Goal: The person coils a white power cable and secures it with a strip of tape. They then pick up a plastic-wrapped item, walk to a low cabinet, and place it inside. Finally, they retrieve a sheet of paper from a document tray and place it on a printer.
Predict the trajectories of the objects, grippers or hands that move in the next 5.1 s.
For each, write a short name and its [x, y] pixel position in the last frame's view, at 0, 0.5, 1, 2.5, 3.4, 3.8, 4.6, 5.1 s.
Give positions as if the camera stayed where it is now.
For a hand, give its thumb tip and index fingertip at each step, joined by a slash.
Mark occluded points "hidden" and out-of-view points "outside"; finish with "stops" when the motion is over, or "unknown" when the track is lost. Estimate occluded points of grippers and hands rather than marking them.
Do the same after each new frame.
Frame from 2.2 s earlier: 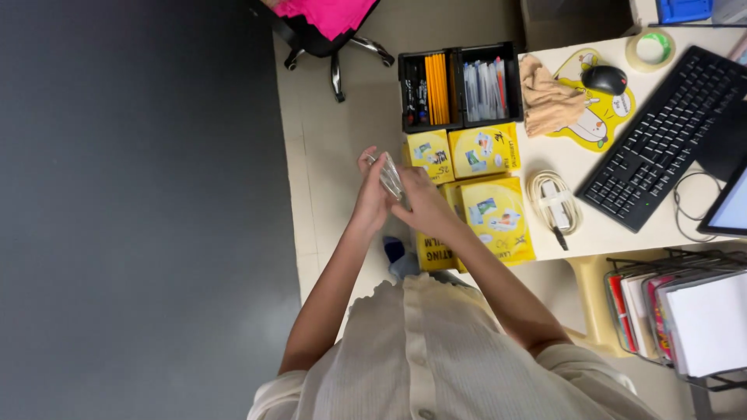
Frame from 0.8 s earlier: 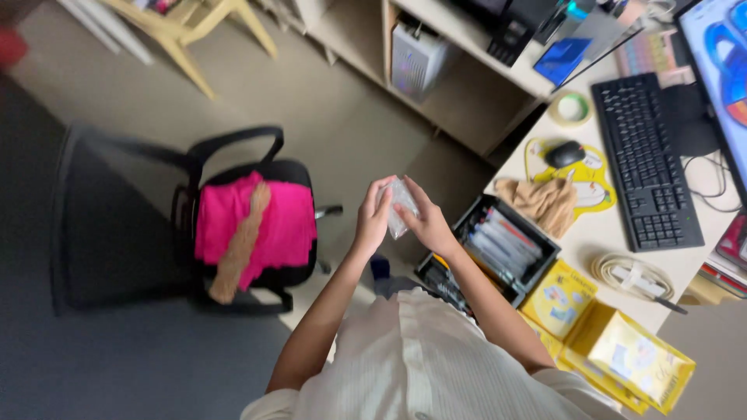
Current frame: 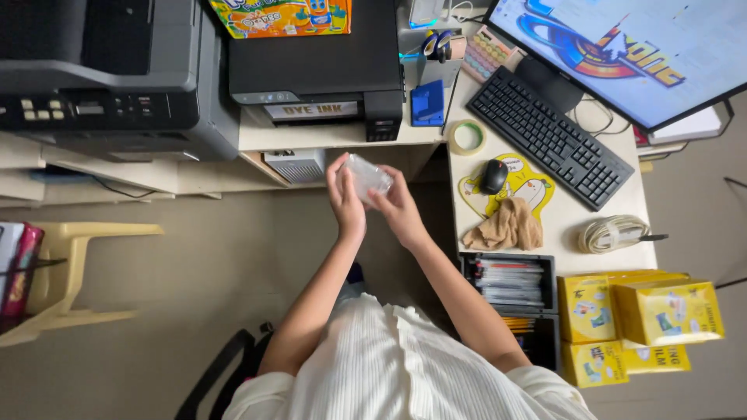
small clear plastic-wrapped pack: [369, 180] [364, 64] outside hidden hidden hidden hidden hidden
colorful cardboard box of plastic sleeves: [284, 15] [284, 15] [284, 15] [284, 15] [304, 5] [301, 16] [306, 22] [310, 67]
left hand: [342, 172]/[345, 160] [347, 61]/[348, 43] outside [358, 2]/outside [323, 8]/outside outside [256, 9]/outside [298, 66]/[277, 65]
right hand: [373, 192]/[377, 169] [371, 68]/[377, 45] outside outside [359, 10]/outside outside outside [350, 27]/[344, 38]

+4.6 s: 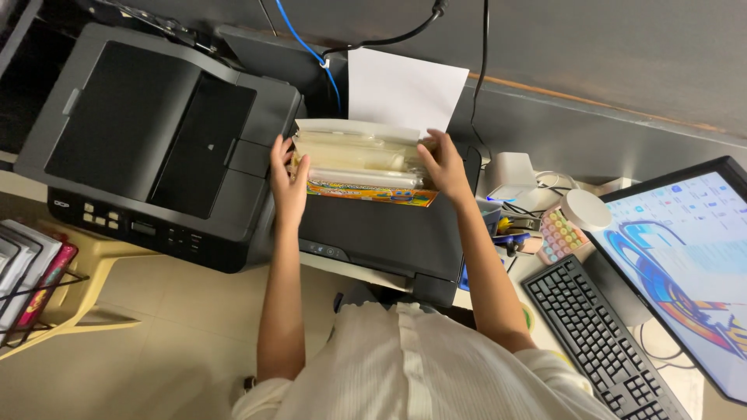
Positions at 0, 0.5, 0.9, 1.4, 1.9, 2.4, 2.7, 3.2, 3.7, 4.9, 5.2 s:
colorful cardboard box of plastic sleeves: [362, 163] [352, 208] [353, 247] [334, 330] [271, 373] [227, 366] [221, 340] [233, 318] [243, 302] [242, 268] [239, 255]
left hand: [313, 161]/[289, 137] [334, 229]/[317, 211] [330, 288]/[318, 257] [299, 399]/[283, 364] outside/[219, 419] outside/[163, 412] [169, 401]/[157, 383] [180, 368]/[175, 354] [190, 345]/[190, 329] [199, 340]/[203, 336] [205, 333]/[202, 325]
right hand: [419, 147]/[427, 132] [397, 212]/[390, 210] [381, 284]/[375, 261] [353, 397]/[348, 362] outside/[265, 406] [210, 419]/[200, 397] [194, 394]/[185, 374] [203, 368]/[197, 350] [220, 348]/[220, 333] [214, 331]/[221, 310] [208, 334]/[216, 306]

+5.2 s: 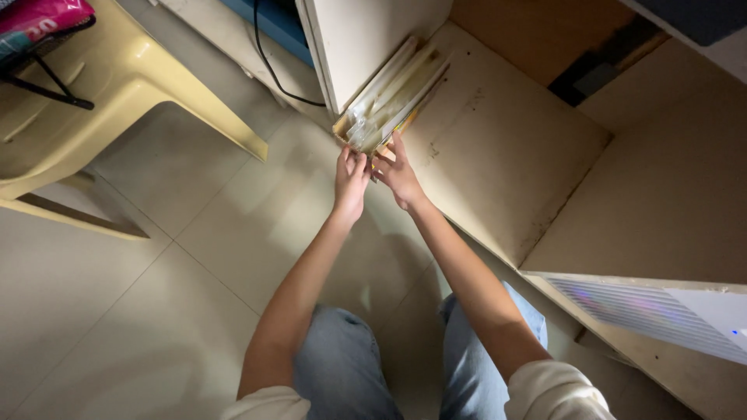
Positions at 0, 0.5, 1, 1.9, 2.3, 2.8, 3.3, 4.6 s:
left hand: [361, 156]/[351, 144] [370, 160]/[359, 144] [385, 165]/[373, 144] [395, 154]/[386, 130] [541, 202]/[543, 173] outside outside outside
right hand: [374, 159]/[394, 131] [375, 170]/[394, 139] [377, 171]/[379, 147] [394, 166]/[400, 109] [559, 230]/[602, 130] outside outside outside

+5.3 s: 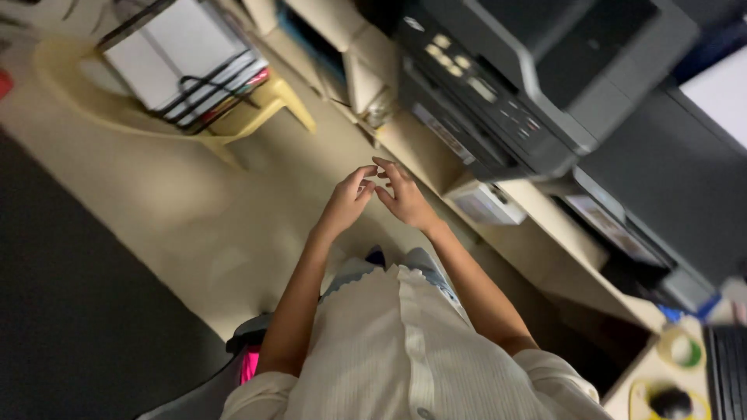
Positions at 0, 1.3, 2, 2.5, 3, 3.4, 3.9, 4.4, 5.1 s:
left hand: [373, 185]/[375, 169] [324, 280]/[316, 266] [324, 279]/[319, 269] [328, 280]/[324, 257] [335, 276]/[332, 255] [333, 279]/[329, 254] [329, 280]/[325, 258] stops
right hand: [376, 191]/[375, 158] [339, 226]/[329, 209] [329, 256]/[325, 238] [334, 261]/[330, 245] [343, 249]/[336, 239] [339, 244]/[335, 244] [332, 254]/[329, 250] [333, 242]/[328, 241] [338, 240]/[330, 236]

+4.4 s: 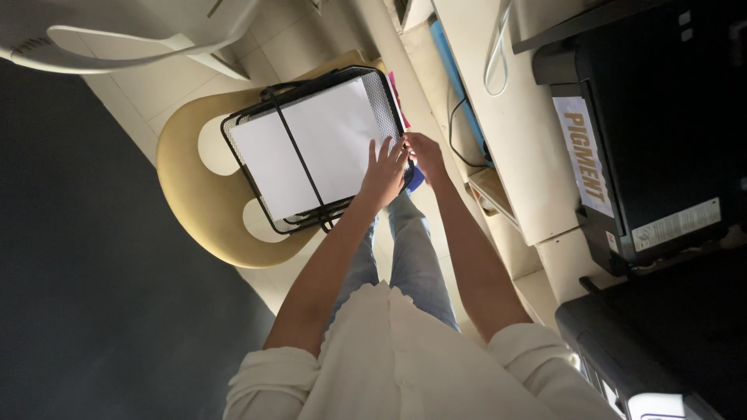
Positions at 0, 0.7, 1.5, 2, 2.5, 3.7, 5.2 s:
left hand: [400, 178]/[405, 149] [397, 178]/[399, 154] [396, 177]/[398, 152] [395, 180]/[396, 159] [398, 182]/[398, 162] [400, 188]/[400, 168] [398, 158]/[387, 143]
right hand: [410, 137]/[403, 136] [413, 140]/[404, 132] [400, 151]/[398, 148] [411, 140]/[413, 138] [401, 149]/[408, 129] [404, 156]/[408, 136] [403, 141]/[408, 133]

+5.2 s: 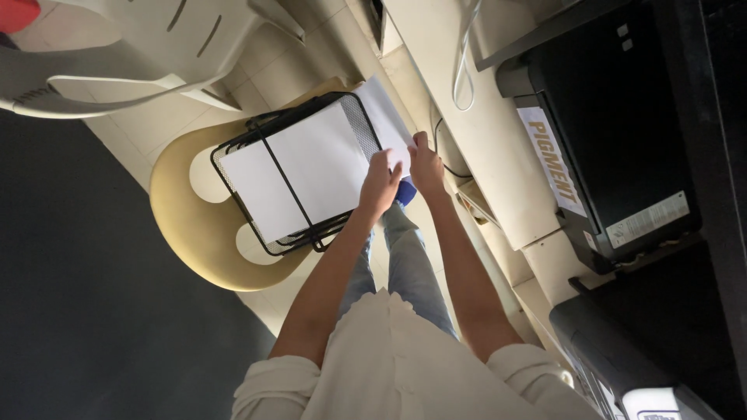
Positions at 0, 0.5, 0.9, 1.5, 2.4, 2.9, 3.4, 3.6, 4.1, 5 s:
thin stack of white paper: [384, 125] [383, 124] [393, 129] [408, 148] [524, 176] [621, 167] outside outside outside outside
left hand: [406, 165]/[394, 148] [397, 144]/[394, 147] [412, 146]/[409, 148] [409, 164]/[412, 165] [517, 133]/[527, 97] [624, 108]/[637, 103] outside outside outside outside
right hand: [411, 146]/[416, 139] [423, 144]/[413, 138] [418, 147]/[409, 149] [440, 177]/[429, 155] [552, 216]/[574, 206] [615, 226]/[631, 233] [721, 359]/outside outside outside outside

